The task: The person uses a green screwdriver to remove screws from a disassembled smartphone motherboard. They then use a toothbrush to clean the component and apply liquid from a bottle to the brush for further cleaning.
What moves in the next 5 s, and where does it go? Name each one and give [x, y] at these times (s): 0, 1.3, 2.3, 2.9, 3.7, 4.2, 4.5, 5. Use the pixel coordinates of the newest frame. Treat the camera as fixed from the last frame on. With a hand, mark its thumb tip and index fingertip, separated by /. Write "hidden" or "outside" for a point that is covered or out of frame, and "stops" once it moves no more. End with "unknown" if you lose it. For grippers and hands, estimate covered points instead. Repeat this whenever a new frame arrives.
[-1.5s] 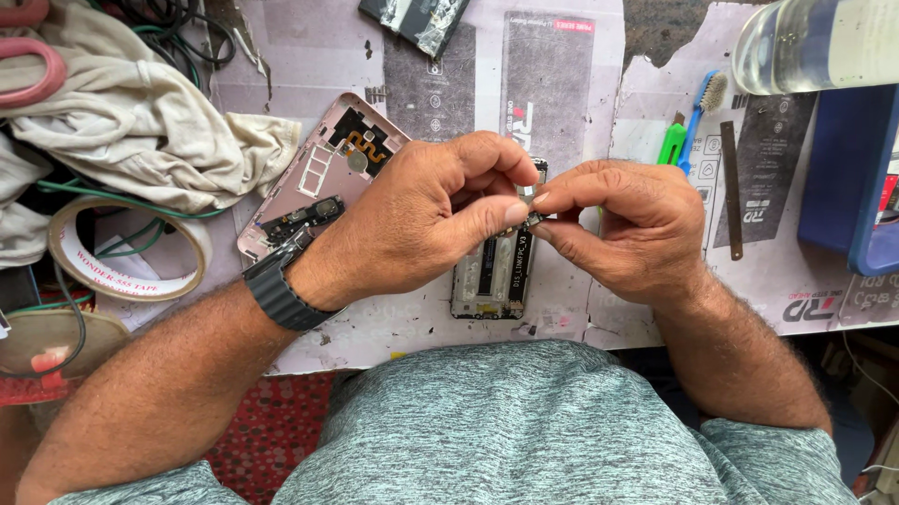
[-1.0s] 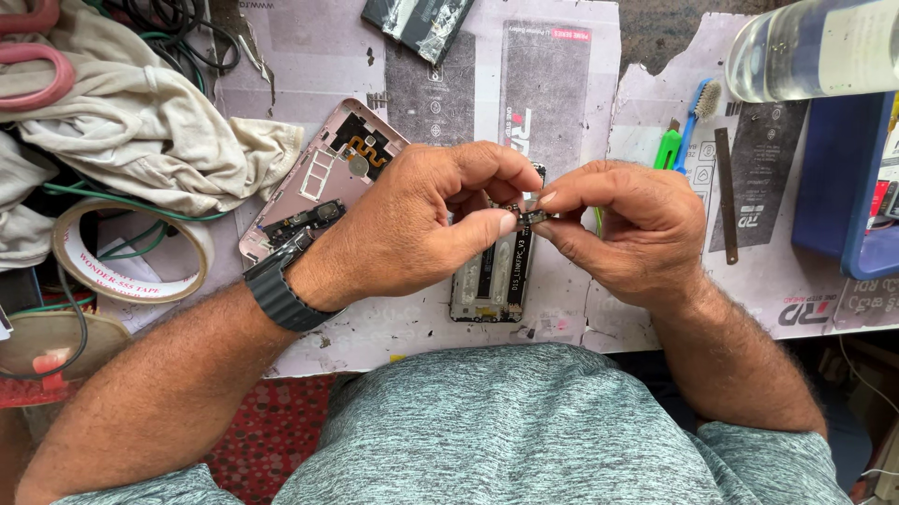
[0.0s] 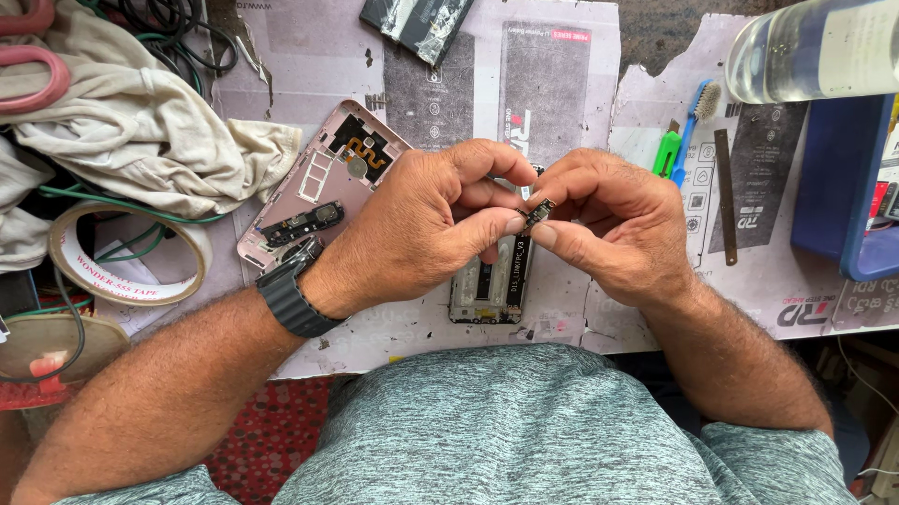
small black circuit board: [538, 213] [528, 211] [513, 285] [508, 329] [506, 317] [499, 313] [500, 309] [544, 276]
left hand: [517, 218]/[534, 187] [521, 226]/[531, 191] [519, 271]/[544, 211] [502, 234]/[516, 207] [499, 237]/[516, 212] [497, 238]/[514, 212] [494, 240]/[509, 221] [491, 260]/[515, 247]
right hand: [542, 231]/[538, 208] [533, 237]/[541, 227] [523, 291]/[526, 276] [520, 343]/[526, 326] [518, 329]/[527, 314] [513, 322]/[519, 310] [514, 319]/[522, 306] [548, 284]/[570, 274]

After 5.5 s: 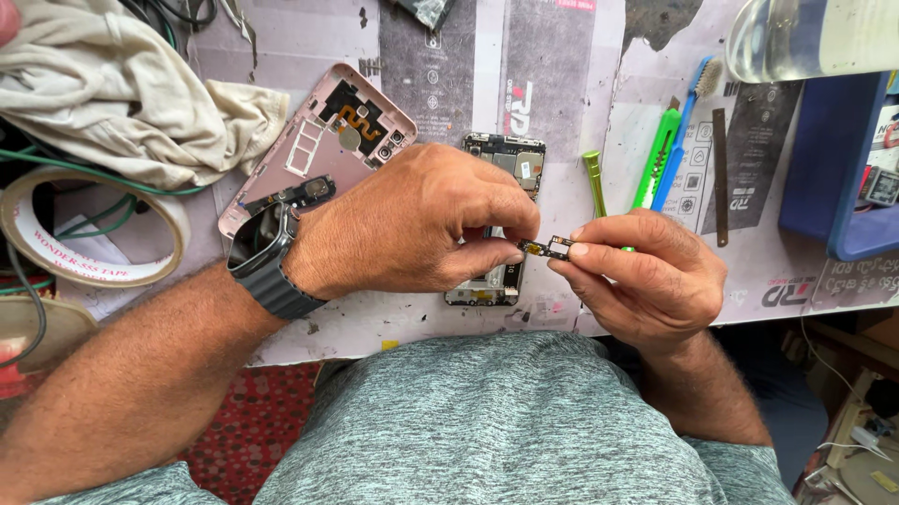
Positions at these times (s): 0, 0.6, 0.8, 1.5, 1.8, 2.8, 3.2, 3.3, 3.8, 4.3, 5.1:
small black circuit board: [546, 248] [543, 243] [543, 242] [543, 217] [547, 191] [550, 194] [576, 192] [581, 190] [804, 105] outside outside
blue toothbrush: [677, 147] [677, 147] [677, 147] [677, 147] [677, 147] [691, 142] [676, 143] [678, 142] [817, 165] outside outside
clear plastic bottle of liquid: [815, 35] [815, 35] [815, 35] [815, 35] [815, 35] [815, 35] [815, 35] [815, 35] [815, 35] [815, 35] [772, 22]
left hand: [510, 254]/[515, 236] [509, 244]/[520, 233] [509, 245]/[521, 232] [540, 231]/[541, 213] [539, 198]/[547, 182] [537, 209]/[552, 194] [560, 202]/[569, 181] [566, 200]/[575, 179] [786, 120]/[811, 100] outside outside
right hand: [551, 258]/[578, 245] [546, 254]/[581, 240] [547, 253]/[579, 236] [553, 231]/[562, 214] [660, 193]/[686, 172] [687, 141]/[707, 147] [670, 146]/[688, 150] [672, 145]/[690, 150] [792, 191]/[855, 153] outside outside

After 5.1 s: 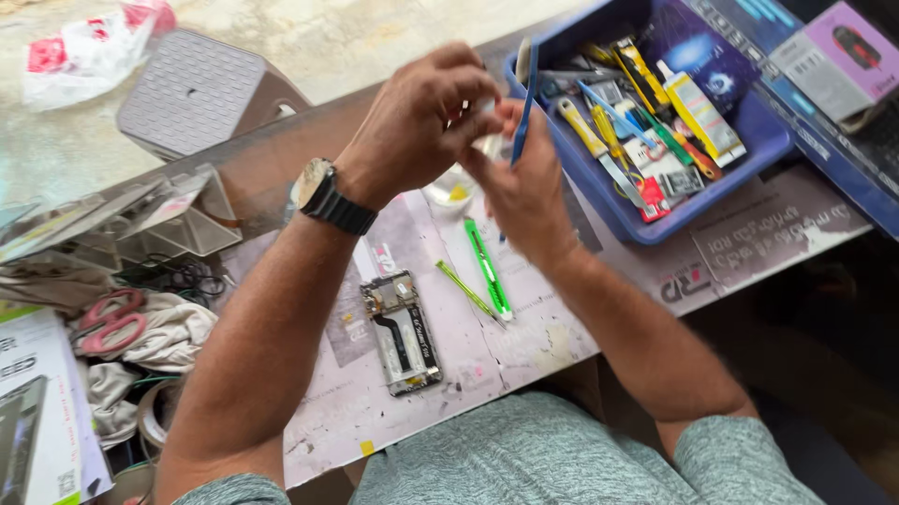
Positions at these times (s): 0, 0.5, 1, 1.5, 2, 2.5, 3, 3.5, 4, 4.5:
small black circuit board: [461, 107] [376, 86] [387, 101] hidden hidden hidden hidden [372, 282] [380, 300] [382, 298]
blue toothbrush: [521, 129] [491, 181] [459, 201] [453, 201] [456, 198] [456, 203] [483, 204] [455, 284] [431, 292] [438, 271]
clear plastic bottle of liquid: [457, 171] [411, 157] [412, 163] [412, 160] [416, 166] [405, 155] [436, 136] [455, 143] stops
left hand: [502, 117]/[491, 107] [422, 116]/[410, 98] [415, 133]/[414, 119] [399, 111]/[402, 112] [406, 115]/[404, 107] [419, 198]/[395, 164] [433, 179]/[418, 153] [377, 292]/[376, 259] [379, 307]/[385, 276] [383, 310]/[391, 274]
right hand: [466, 148]/[497, 111] [475, 196]/[482, 146] [450, 204]/[447, 141] [445, 204]/[442, 144] [447, 200]/[439, 137] [453, 182]/[426, 130] [490, 188]/[467, 139] [454, 308]/[426, 262] [441, 295]/[394, 278] [442, 291]/[396, 266]

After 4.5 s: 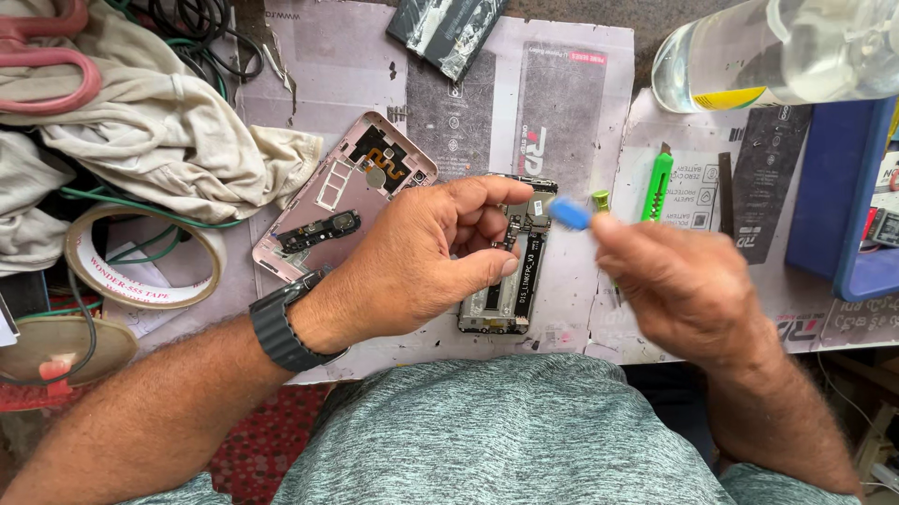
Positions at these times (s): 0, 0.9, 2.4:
small black circuit board: [510, 236] [509, 247] [485, 242]
blue toothbrush: [597, 226] [586, 249] [601, 202]
left hand: [513, 262]/[533, 199] [504, 237]/[539, 218] [475, 236]/[503, 208]
right hand: [595, 264]/[584, 220] [595, 277]/[592, 235] [616, 234]/[636, 188]

